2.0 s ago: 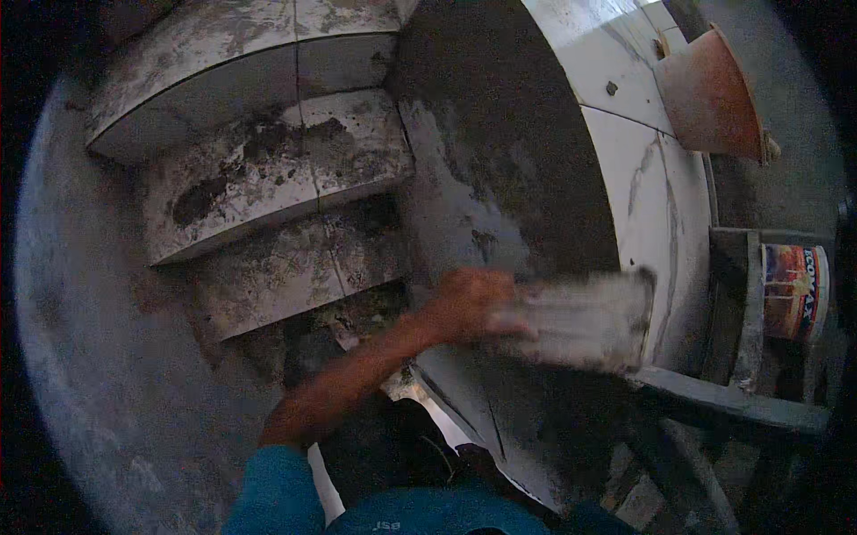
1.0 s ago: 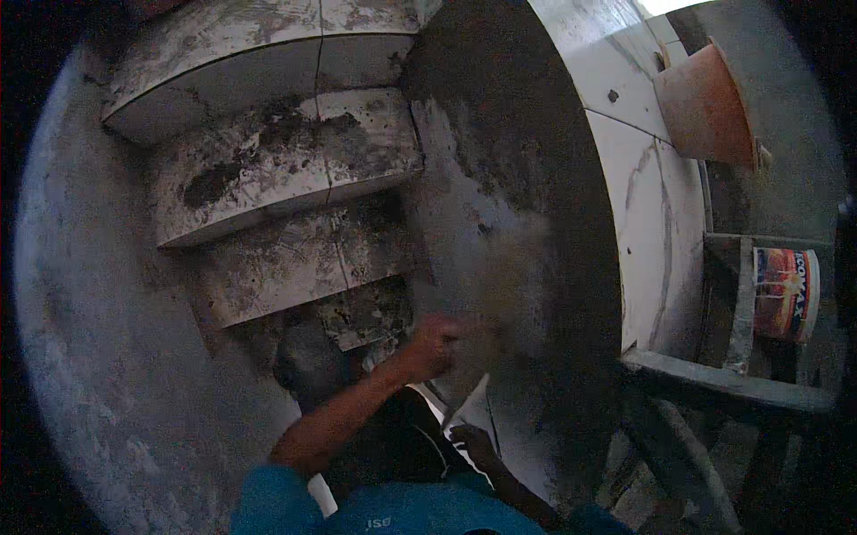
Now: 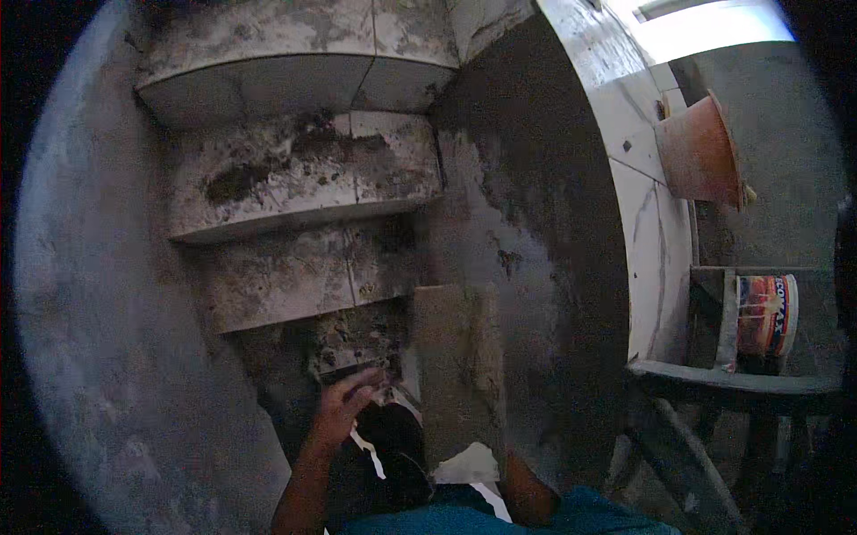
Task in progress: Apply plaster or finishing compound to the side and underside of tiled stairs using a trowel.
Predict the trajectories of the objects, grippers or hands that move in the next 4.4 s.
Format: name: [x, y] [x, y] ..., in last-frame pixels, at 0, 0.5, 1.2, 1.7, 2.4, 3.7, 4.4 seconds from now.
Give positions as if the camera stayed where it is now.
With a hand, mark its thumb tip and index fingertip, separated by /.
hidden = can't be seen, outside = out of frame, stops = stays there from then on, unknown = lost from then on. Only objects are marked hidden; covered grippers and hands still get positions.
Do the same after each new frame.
rectangular plastering trowel: [459, 381] [464, 420] [483, 426] [497, 432] [587, 351] [604, 361] [631, 390]
left hand: [374, 391]/[377, 379] [386, 199]/[382, 183] [562, 191]/[557, 143] [486, 315]/[492, 281] [350, 296]/[339, 295] [357, 288]/[360, 299] [349, 288]/[351, 298]
right hand: [485, 410]/[461, 410] [491, 422]/[475, 423] [497, 426]/[484, 426] [507, 434]/[491, 427] [551, 438]/[540, 429] [564, 397]/[580, 386] [582, 424]/[590, 419]

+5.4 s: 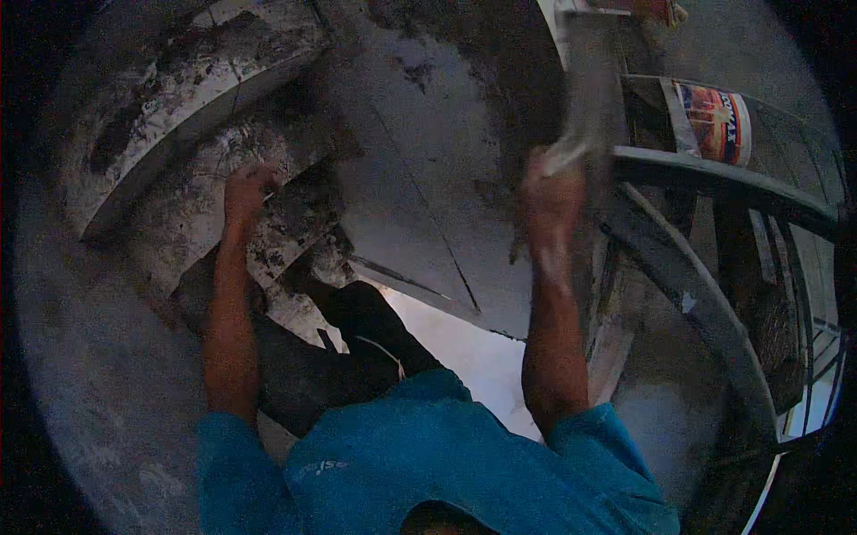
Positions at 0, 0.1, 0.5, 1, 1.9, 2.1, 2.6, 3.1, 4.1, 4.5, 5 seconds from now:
rectangular plastering trowel: [584, 120] [636, 122] [543, 135] [545, 142] [541, 121] [603, 116] [514, 99] [583, 219] [543, 163] [562, 246] [510, 168]
left hand: [268, 168]/[270, 171] [274, 169]/[275, 170] [279, 159]/[282, 169] [275, 162]/[277, 173] [295, 163]/[295, 176] [298, 163]/[295, 177] [292, 166]/[290, 179] [289, 168]/[292, 182] [294, 176]/[296, 181] [275, 176]/[280, 179] [301, 181]/[305, 186]
right hand: [539, 162]/[546, 172] [558, 161]/[562, 170] [506, 170]/[516, 166] [516, 182]/[524, 179] [509, 162]/[514, 164] [545, 136]/[553, 143] [459, 123]/[468, 125] [535, 228]/[532, 236] [486, 178]/[493, 188] [490, 259]/[505, 255] [447, 201]/[458, 198]

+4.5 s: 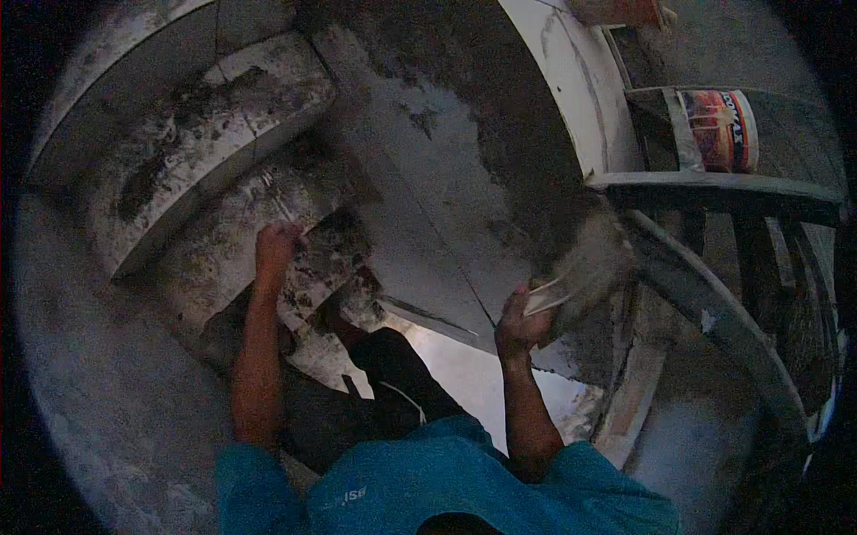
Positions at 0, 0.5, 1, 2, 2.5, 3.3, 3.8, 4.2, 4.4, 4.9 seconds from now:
rectangular plastering trowel: [576, 274] [515, 203] [503, 66] [569, 294] [552, 250] [567, 262] [594, 320] [541, 264] [546, 236] [498, 233]
left hand: [293, 228]/[298, 229] [318, 230]/[323, 235] [324, 221]/[325, 231] [308, 222]/[312, 229] [307, 220]/[311, 225] [312, 223]/[314, 232] [320, 218]/[319, 235] [307, 228]/[305, 240] [314, 224]/[312, 238] [307, 223]/[314, 234]
right hand: [506, 294]/[521, 288] [457, 242]/[468, 238] [437, 92]/[457, 96] [514, 293]/[522, 292] [507, 264]/[521, 257] [515, 288]/[516, 284] [545, 329]/[546, 330] [542, 307]/[560, 300] [552, 278]/[569, 272] [501, 281]/[520, 274]

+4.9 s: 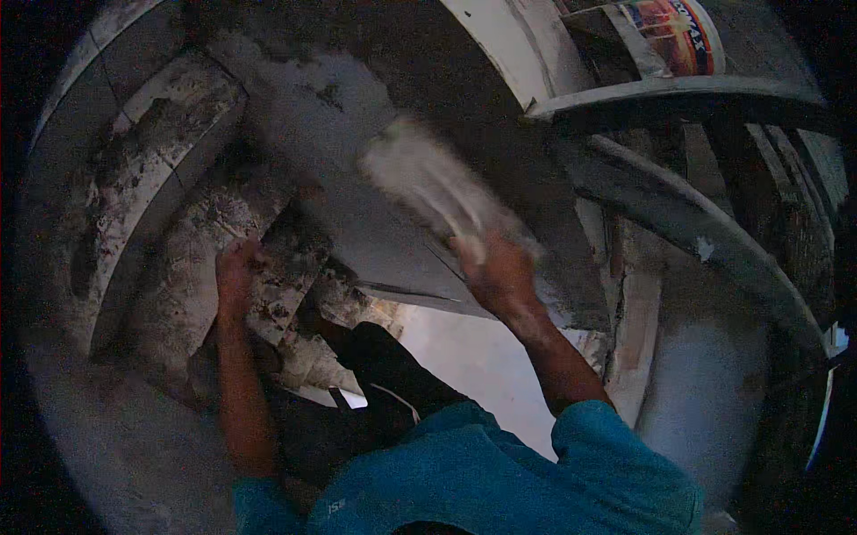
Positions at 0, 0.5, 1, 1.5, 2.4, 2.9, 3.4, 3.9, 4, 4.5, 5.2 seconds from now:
rectangular plastering trowel: [442, 194] [464, 144] [512, 198] [398, 187] [552, 246] [436, 195] [455, 187] [563, 264] [557, 259] [560, 257] [557, 235]
left hand: [242, 238]/[254, 247] [249, 237]/[258, 244] [251, 239]/[255, 243] [249, 246]/[251, 252] [225, 251]/[226, 246] [231, 248]/[231, 251] [236, 239]/[242, 246] [239, 241]/[243, 248] [236, 241]/[241, 246] [242, 235]/[246, 237] [240, 235]/[248, 235]
right hand: [458, 248]/[479, 234] [474, 197]/[493, 187] [523, 248]/[544, 231] [420, 228]/[440, 212] [542, 280]/[558, 267] [455, 239]/[475, 217] [467, 224]/[489, 214] [583, 294]/[593, 280] [584, 291]/[595, 278] [588, 285]/[601, 272] [586, 272]/[595, 256]

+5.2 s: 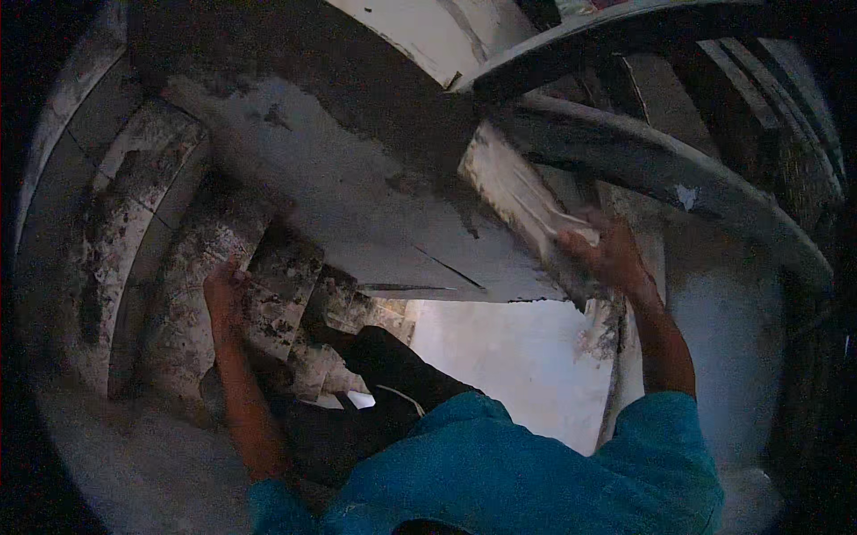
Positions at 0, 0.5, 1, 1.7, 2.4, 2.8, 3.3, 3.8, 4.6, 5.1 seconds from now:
rectangular plastering trowel: [529, 207] [569, 233] [516, 196] [541, 222] [563, 257] [511, 187] [440, 168] [452, 250] [532, 201] [563, 233]
left hand: [228, 260]/[236, 259] [231, 260]/[236, 261] [228, 260]/[237, 262] [225, 264]/[233, 270] [228, 260]/[237, 273] [229, 263]/[235, 263] [229, 270]/[232, 279] [235, 265]/[238, 269] [226, 267]/[230, 265] [233, 263]/[237, 259]
right hand: [564, 240]/[574, 222] [595, 262]/[603, 242] [562, 226]/[579, 210] [571, 245]/[587, 229] [529, 272]/[515, 269] [461, 206]/[463, 201] [397, 184]/[406, 173] [467, 304]/[473, 280] [582, 232]/[576, 205] [594, 262]/[590, 237]

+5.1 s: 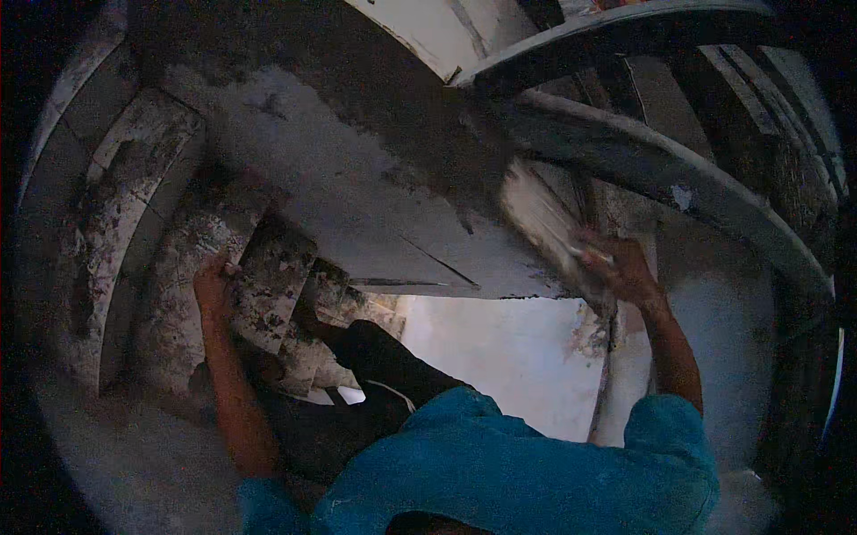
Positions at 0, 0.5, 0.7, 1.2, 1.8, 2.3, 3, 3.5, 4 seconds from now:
rectangular plastering trowel: [552, 230] [518, 198] [533, 215] [547, 266] [465, 193] [405, 174] [481, 203] [494, 213] [421, 178]
left hand: [218, 261]/[222, 257] [208, 266]/[217, 266] [218, 255]/[224, 260] [210, 261]/[219, 266] [221, 254]/[226, 269] [218, 257]/[225, 264] [221, 256]/[225, 259] [230, 244]/[234, 246] [226, 243]/[231, 246]
right hand: [584, 259]/[580, 235] [566, 232]/[558, 206] [572, 249]/[565, 225] [571, 308]/[576, 281] [457, 238]/[477, 214] [410, 224]/[432, 191] [473, 250]/[495, 219] [486, 253]/[505, 228] [433, 225]/[453, 193]

